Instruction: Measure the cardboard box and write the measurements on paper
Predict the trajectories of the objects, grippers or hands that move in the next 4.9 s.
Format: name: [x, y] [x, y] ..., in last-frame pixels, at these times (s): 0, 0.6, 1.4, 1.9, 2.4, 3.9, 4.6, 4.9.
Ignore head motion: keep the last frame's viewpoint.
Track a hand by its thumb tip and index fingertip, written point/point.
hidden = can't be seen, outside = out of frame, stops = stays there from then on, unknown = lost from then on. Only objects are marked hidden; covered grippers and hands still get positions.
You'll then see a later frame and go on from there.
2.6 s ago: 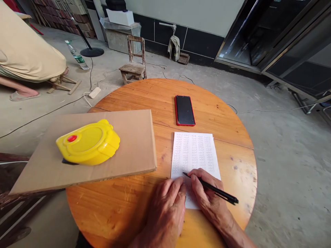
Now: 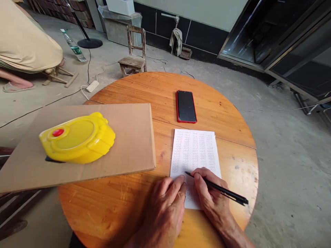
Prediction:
black pen: [217, 187] [216, 188] [218, 188] [221, 188] [221, 187] [217, 187] [199, 176] [199, 176]
left hand: [179, 195]/[188, 182] [179, 195]/[189, 183] [178, 195]/[189, 184] [178, 194]/[189, 184] [177, 195]/[189, 184] [177, 195]/[189, 187] [169, 213]/[179, 196] [178, 225]/[183, 205]
right hand: [197, 175]/[191, 179] [196, 174]/[191, 178] [197, 174]/[192, 179] [199, 174]/[194, 179] [200, 173]/[194, 178] [205, 173]/[200, 166] [225, 216]/[223, 198] [225, 207]/[220, 189]

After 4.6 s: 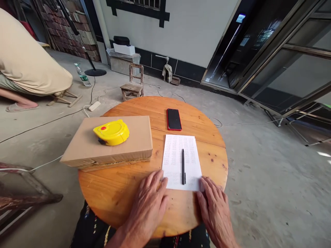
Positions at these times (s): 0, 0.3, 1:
left hand: [162, 193]/[169, 180] [168, 202]/[172, 185] [84, 190]/[75, 173]
right hand: [201, 191]/[200, 179] [201, 185]/[199, 174] [140, 153]/[140, 133]

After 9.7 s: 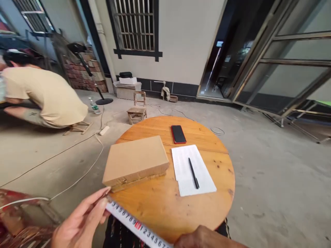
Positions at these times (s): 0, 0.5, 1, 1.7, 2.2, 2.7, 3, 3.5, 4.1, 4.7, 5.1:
black pen: [193, 173] [193, 173] [193, 173] [193, 173] [239, 169] [235, 170] [240, 186] [209, 175] [205, 179] [204, 179] [207, 178]
yellow tape measure: hidden hidden [192, 193] [139, 153] stops

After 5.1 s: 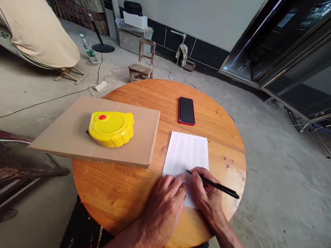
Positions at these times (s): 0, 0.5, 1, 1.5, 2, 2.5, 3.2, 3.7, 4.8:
left hand: [179, 193]/[189, 189] [178, 193]/[189, 187] [178, 193]/[191, 186] [177, 193]/[189, 184] [178, 194]/[189, 188] [177, 194]/[190, 187] [177, 193]/[189, 185] [178, 193]/[189, 185] [178, 193]/[189, 182]

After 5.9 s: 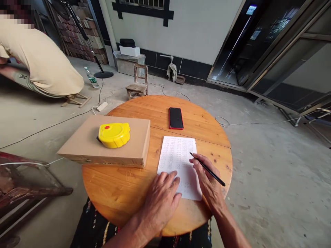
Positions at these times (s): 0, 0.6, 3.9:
black pen: [207, 169] [190, 169] [190, 169]
left hand: [174, 192]/[180, 182] [176, 190]/[183, 181] [54, 216]/[71, 218]
right hand: [196, 161]/[193, 157] [206, 170]/[193, 158] unknown

